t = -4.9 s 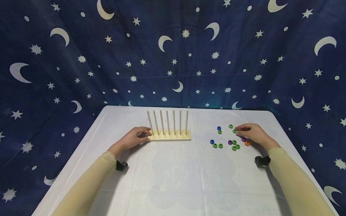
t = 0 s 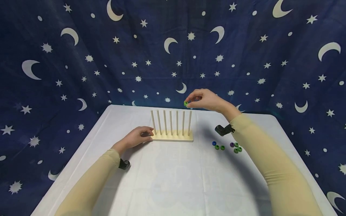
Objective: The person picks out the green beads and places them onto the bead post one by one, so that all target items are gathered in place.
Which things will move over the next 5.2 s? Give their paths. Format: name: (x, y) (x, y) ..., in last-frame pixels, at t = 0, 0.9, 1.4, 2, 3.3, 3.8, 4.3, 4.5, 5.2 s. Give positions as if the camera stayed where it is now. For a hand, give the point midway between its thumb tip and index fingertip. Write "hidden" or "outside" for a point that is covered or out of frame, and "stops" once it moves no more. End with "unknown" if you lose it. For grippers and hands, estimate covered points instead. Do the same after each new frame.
green bead: (186, 103) (166, 103) (155, 106) (151, 109) (156, 133) stops
right hand: (188, 104) (168, 103) (156, 107) (152, 109) (154, 108) (172, 102) (201, 103) (209, 107) (235, 121)

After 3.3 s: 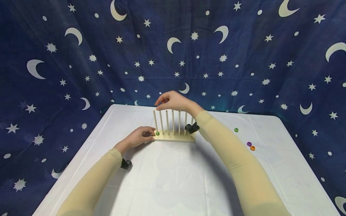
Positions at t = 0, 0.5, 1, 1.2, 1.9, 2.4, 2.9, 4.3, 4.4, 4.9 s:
right hand: (157, 108) (175, 103) (204, 104) (212, 108) (239, 122) (240, 128) (240, 130) stops

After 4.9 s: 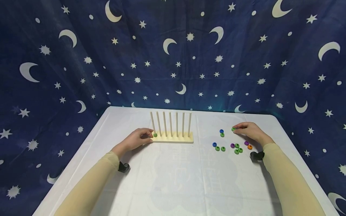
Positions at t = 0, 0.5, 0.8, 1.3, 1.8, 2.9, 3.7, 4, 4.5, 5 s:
green bead: (234, 128) (233, 129) (233, 128) (233, 129) (234, 125) (215, 108) (194, 104) (186, 104) (177, 102) (170, 103)
right hand: (235, 130) (235, 130) (235, 130) (235, 130) (236, 126) (217, 109) (195, 105) (187, 105) (178, 104) (171, 104)

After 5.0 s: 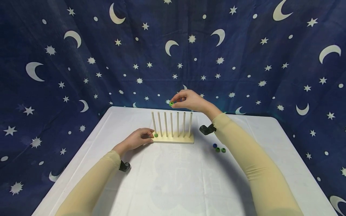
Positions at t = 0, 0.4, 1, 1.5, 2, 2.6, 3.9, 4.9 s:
green bead: (171, 104) (168, 104) (161, 106) (156, 108) (152, 110) (151, 111) (156, 133) (156, 133)
right hand: (172, 105) (169, 105) (162, 107) (157, 109) (153, 111) (153, 112) (167, 102) (207, 117)

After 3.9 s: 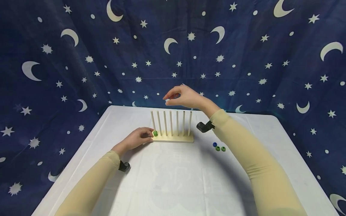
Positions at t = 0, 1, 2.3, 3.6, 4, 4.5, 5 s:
right hand: (166, 101) (206, 116) (224, 135) (226, 136) stops

